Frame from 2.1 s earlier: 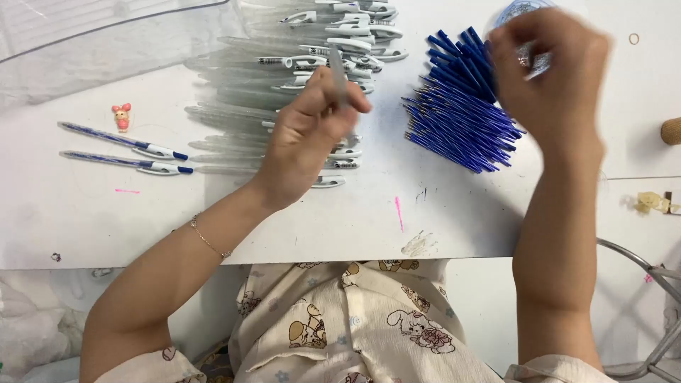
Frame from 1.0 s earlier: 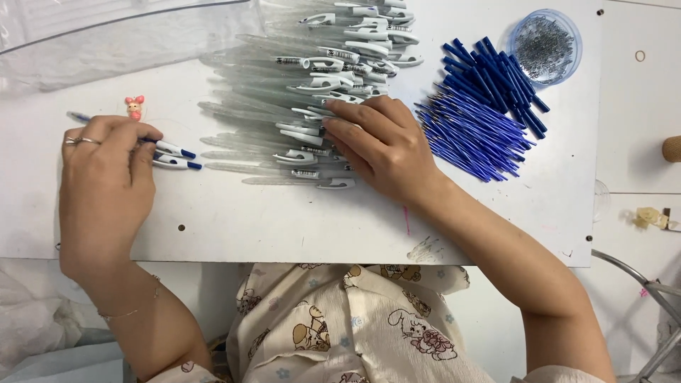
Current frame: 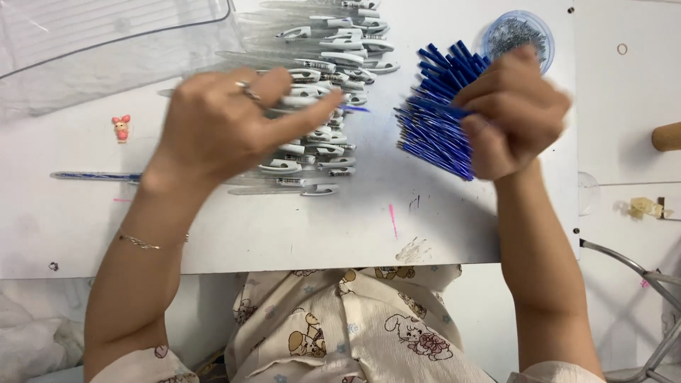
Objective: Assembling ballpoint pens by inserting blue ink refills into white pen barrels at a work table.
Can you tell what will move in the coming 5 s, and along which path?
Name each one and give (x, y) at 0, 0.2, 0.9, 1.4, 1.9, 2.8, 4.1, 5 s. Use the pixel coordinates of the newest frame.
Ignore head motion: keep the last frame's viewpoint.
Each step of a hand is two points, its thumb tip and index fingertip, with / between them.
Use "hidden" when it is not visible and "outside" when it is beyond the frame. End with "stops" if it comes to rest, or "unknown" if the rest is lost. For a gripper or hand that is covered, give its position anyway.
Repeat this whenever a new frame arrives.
clear ballpoint pen with white clip: (266, 101) (267, 86) (262, 103) (264, 106) (294, 139) (236, 93) hidden hidden
clear ballpoint pen with white clip: (115, 177) (115, 177) (115, 177) (115, 177) (115, 177) (115, 177) (115, 177) (94, 187)
dark blue pen plunger: (451, 110) (483, 59) (508, 96) (506, 114) hidden hidden hidden hidden
thin blue ink refill: (353, 109) (330, 92) (346, 116) (349, 121) (374, 150) (448, 163) hidden hidden
left hand: (261, 76)/(345, 92) (227, 84)/(308, 80) (285, 91)/(329, 107) (290, 95)/(334, 113) (339, 133)/(360, 149) (293, 103)/(328, 126) (276, 109)/(289, 114) (97, 195)/(87, 188)
right hand: (471, 111)/(467, 124) (507, 65)/(491, 88) (511, 78)/(516, 124) (499, 98)/(505, 95) (369, 154)/(372, 147) (480, 167)/(485, 179) (499, 37)/(498, 23) (437, 173)/(449, 173)

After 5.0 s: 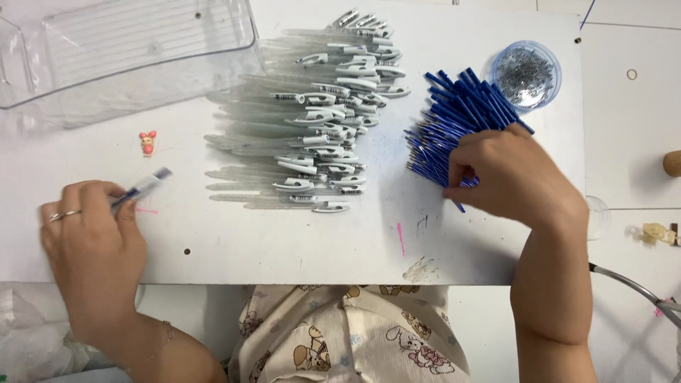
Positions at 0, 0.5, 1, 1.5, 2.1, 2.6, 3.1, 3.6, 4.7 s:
clear ballpoint pen with white clip: (126, 197) (326, 82) (305, 157) (263, 109) (270, 112) (284, 120) (287, 125) (289, 127) (237, 96)
dark blue pen plunger: hidden hidden hidden (453, 108) (523, 108) (524, 146) hidden hidden hidden
left hand: (125, 204)/(117, 197) (275, 102)/(333, 66) (358, 153)/(393, 164) (296, 101)/(336, 108) (319, 115)/(358, 129) (332, 129)/(368, 141) (334, 141)/(353, 158) (336, 142)/(353, 158) (292, 95)/(319, 117)
right hand: (449, 194)/(461, 194) (456, 194)/(465, 193) (395, 178)/(391, 165) (472, 115)/(472, 121) (549, 121)/(546, 119) (548, 150)/(544, 152) (518, 74)/(508, 74) (431, 80)/(419, 68) (511, 145)/(502, 161)

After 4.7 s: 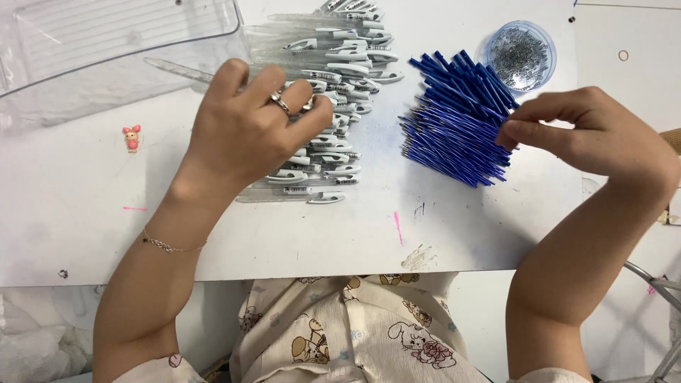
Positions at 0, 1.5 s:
left hand: (282, 81)/(311, 104) (293, 97)/(323, 93)
right hand: (508, 129)/(499, 145) (466, 85)/(442, 59)

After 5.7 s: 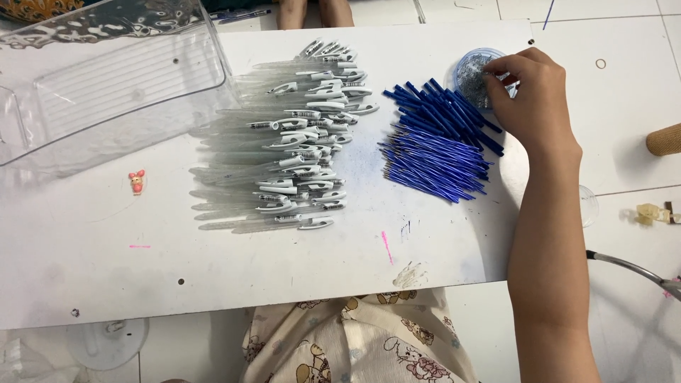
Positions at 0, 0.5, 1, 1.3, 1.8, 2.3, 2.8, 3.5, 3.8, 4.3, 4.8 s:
clear pen barrel with white clip: hidden hidden hidden (260, 128) (317, 175) (320, 178) (319, 172) (323, 180) (325, 181) (316, 169) (322, 176)
thin blue ink refill: hidden hidden hidden hidden hidden hidden (417, 179) (371, 162) (366, 165) (336, 154) hidden
right hand: (491, 79)/(485, 70) (487, 78)/(493, 75) (493, 80)/(492, 73) (500, 69)/(488, 63) (385, 143)/(367, 141) (374, 158)/(357, 146) (407, 182)/(407, 188) (380, 151)/(383, 155) (377, 152)/(377, 162) (456, 92)/(448, 105) (462, 118)/(462, 120)

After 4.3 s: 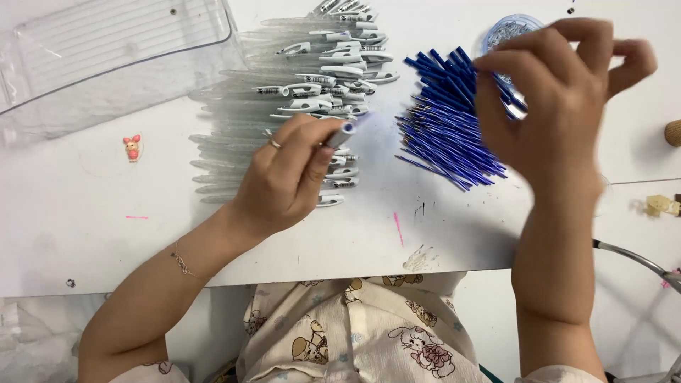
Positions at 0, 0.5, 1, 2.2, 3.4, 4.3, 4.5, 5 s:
clear pen barrel with white clip: (328, 144) (335, 152) (334, 155) (324, 153) (337, 170) (105, 60) (114, 43) (114, 43)
dark blue pen plunger: hidden hidden (473, 85) (379, 142) hidden hidden hidden hidden
left hand: (331, 152)/(341, 128) (332, 160)/(343, 135) (342, 156)/(346, 137) (340, 148)/(339, 140) (352, 166)/(352, 163) (176, 55)/(190, 32) (295, 145)/(294, 121) (295, 122)/(288, 124)
right hand: (489, 62)/(478, 76) (486, 94)/(485, 96) (473, 87)/(480, 89) (400, 137)/(388, 133) (375, 185)/(368, 180) (505, 53)/(503, 36) (504, 55)/(500, 39) (508, 43)/(516, 29)

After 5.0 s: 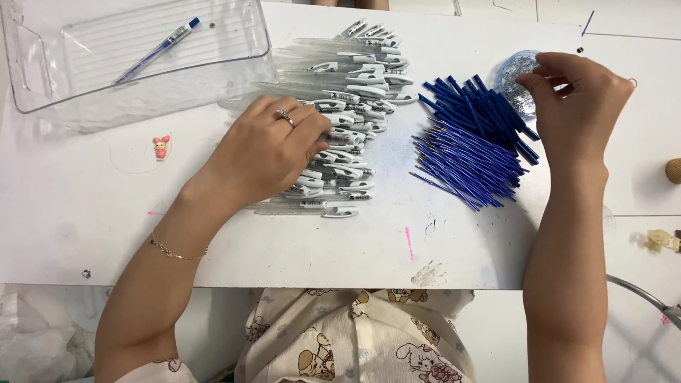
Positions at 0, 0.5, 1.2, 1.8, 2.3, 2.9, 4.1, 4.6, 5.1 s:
clear pen barrel with white clip: (317, 136) (356, 168) (363, 176) (357, 167) (362, 171) stops
thin blue ink refill: hidden hidden hidden (436, 180) (414, 155) (360, 171) (361, 166) (361, 168) (366, 169)
dark blue pen plunger: hidden hidden hidden hidden hidden hidden hidden (521, 133) (497, 116)
left hand: (323, 133)/(316, 135) (369, 170)/(358, 166) (373, 181)/(369, 170) (368, 169)/(367, 159) (372, 169)/(362, 168) stops
right hand: (524, 75)/(532, 63) (442, 132)/(458, 122) (386, 181)/(395, 141) (423, 184)/(425, 179) (435, 133)/(427, 149) (502, 70)/(497, 68) (540, 72)/(542, 70) (513, 135)/(520, 137) (480, 134)/(487, 119)

